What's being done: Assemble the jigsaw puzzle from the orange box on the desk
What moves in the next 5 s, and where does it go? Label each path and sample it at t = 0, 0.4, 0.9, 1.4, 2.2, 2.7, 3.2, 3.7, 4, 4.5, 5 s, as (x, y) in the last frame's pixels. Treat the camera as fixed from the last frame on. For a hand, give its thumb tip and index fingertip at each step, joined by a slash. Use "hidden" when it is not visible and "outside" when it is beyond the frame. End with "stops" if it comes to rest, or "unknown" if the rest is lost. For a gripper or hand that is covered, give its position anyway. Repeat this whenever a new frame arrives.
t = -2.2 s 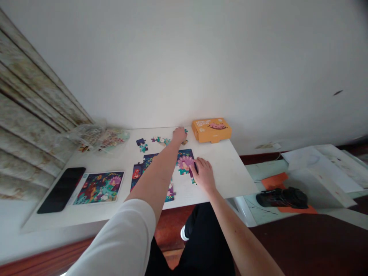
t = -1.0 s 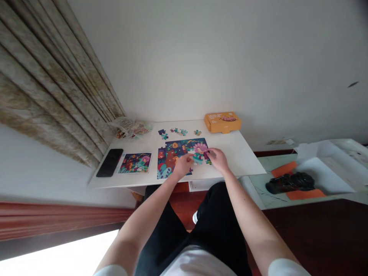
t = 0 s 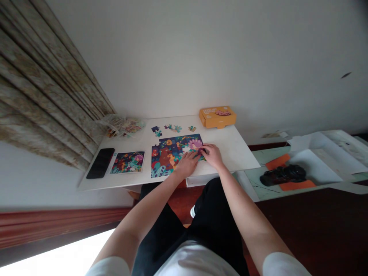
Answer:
purple and white puzzle piece: (168, 127) (168, 127) (168, 127) (168, 127) (168, 127) (169, 127) (167, 136) (179, 154) (182, 159) (183, 168) (189, 166)
left hand: (196, 162)/(201, 156) (197, 163)/(202, 157) (199, 163)/(201, 157) (200, 164)/(201, 157) (163, 133)/(163, 128) (167, 128)/(168, 125) (169, 137)/(167, 132) (179, 155)/(177, 152) (181, 159)/(180, 156) (181, 163)/(182, 153) (178, 160)/(181, 156)
right hand: (202, 150)/(199, 148) (202, 150)/(199, 148) (202, 150)/(199, 148) (201, 151)/(199, 148) (201, 148)/(200, 147) (201, 146)/(200, 145) (202, 146)/(201, 145) (200, 149)/(199, 149) (183, 164)/(186, 156) (186, 173)/(184, 166) (190, 167)/(194, 165)

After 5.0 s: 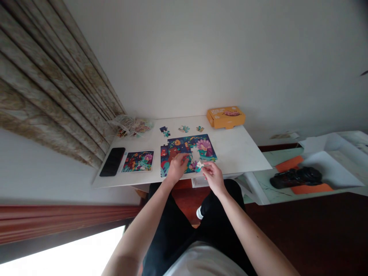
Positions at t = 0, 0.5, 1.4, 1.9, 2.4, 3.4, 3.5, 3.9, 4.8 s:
purple and white puzzle piece: (200, 166) (199, 158) (200, 164) (197, 166) stops
left hand: (187, 160)/(190, 156) (190, 166)/(192, 159) (189, 166)/(192, 164) (192, 170)/(196, 165) (194, 175)/(200, 170) (194, 175)/(199, 171) (194, 175)/(199, 171) (168, 142)/(169, 138) (166, 137)/(165, 133)
right hand: (200, 167)/(203, 165) (199, 158)/(200, 157) (202, 166)/(202, 164) (201, 168)/(198, 165) (203, 167)/(202, 166) (207, 155)/(207, 149) (207, 155)/(207, 149) (208, 153)/(208, 150) (208, 152)/(208, 150)

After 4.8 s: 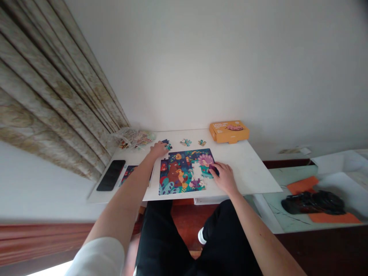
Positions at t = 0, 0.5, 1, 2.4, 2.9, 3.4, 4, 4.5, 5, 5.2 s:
turquoise puzzle piece: (168, 146) (166, 148) (168, 154) (217, 175) (210, 173) (197, 168) (210, 172) (211, 180) (209, 182) (209, 182)
left hand: (167, 150)/(167, 146) (166, 153)/(161, 149) (168, 157)/(165, 147) (184, 185)/(186, 176) (193, 191)/(195, 188) (198, 196)/(200, 188) (198, 192)/(199, 185) (197, 188)/(199, 180) stops
right hand: (211, 169)/(211, 166) (211, 169)/(211, 165) (213, 168)/(212, 166) (217, 176)/(220, 169) (210, 173)/(209, 166) (196, 171)/(194, 170) (212, 174)/(210, 164) (213, 181)/(215, 179) (211, 181)/(208, 178) (211, 181)/(208, 178)

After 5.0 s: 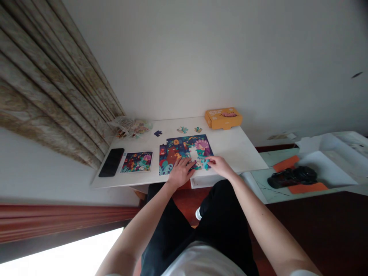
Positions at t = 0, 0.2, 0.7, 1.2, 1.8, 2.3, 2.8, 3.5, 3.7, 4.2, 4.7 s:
turquoise puzzle piece: (205, 163) (205, 163) (210, 159) (205, 159) (200, 156) (194, 153) hidden hidden hidden (191, 149) (191, 149)
left hand: (194, 169)/(196, 163) (194, 170)/(196, 163) (182, 160)/(185, 157) (204, 159)/(203, 159) (200, 167)/(202, 154) (195, 158)/(196, 153) (193, 154)/(195, 151) (193, 154)/(197, 151) (196, 157)/(197, 150) (160, 137)/(161, 131) (160, 135)/(159, 130)
right hand: (206, 163)/(204, 161) (206, 163)/(204, 161) (211, 158)/(210, 156) (204, 163)/(204, 157) (202, 157)/(202, 157) (207, 150)/(205, 150) (204, 153)/(203, 149) (205, 154)/(203, 149) (205, 154)/(203, 149) (209, 148)/(207, 149) (208, 148)/(208, 149)

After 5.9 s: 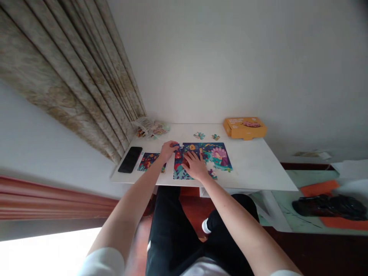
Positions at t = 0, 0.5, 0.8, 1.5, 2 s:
left hand: (178, 147)/(178, 145) (181, 145)/(181, 142) (181, 145)/(182, 143) (198, 165)/(195, 156) (202, 168)/(198, 159)
right hand: (182, 163)/(182, 155) (182, 163)/(183, 155) (182, 163)/(183, 156) (199, 144)/(199, 145) (195, 137)/(196, 134)

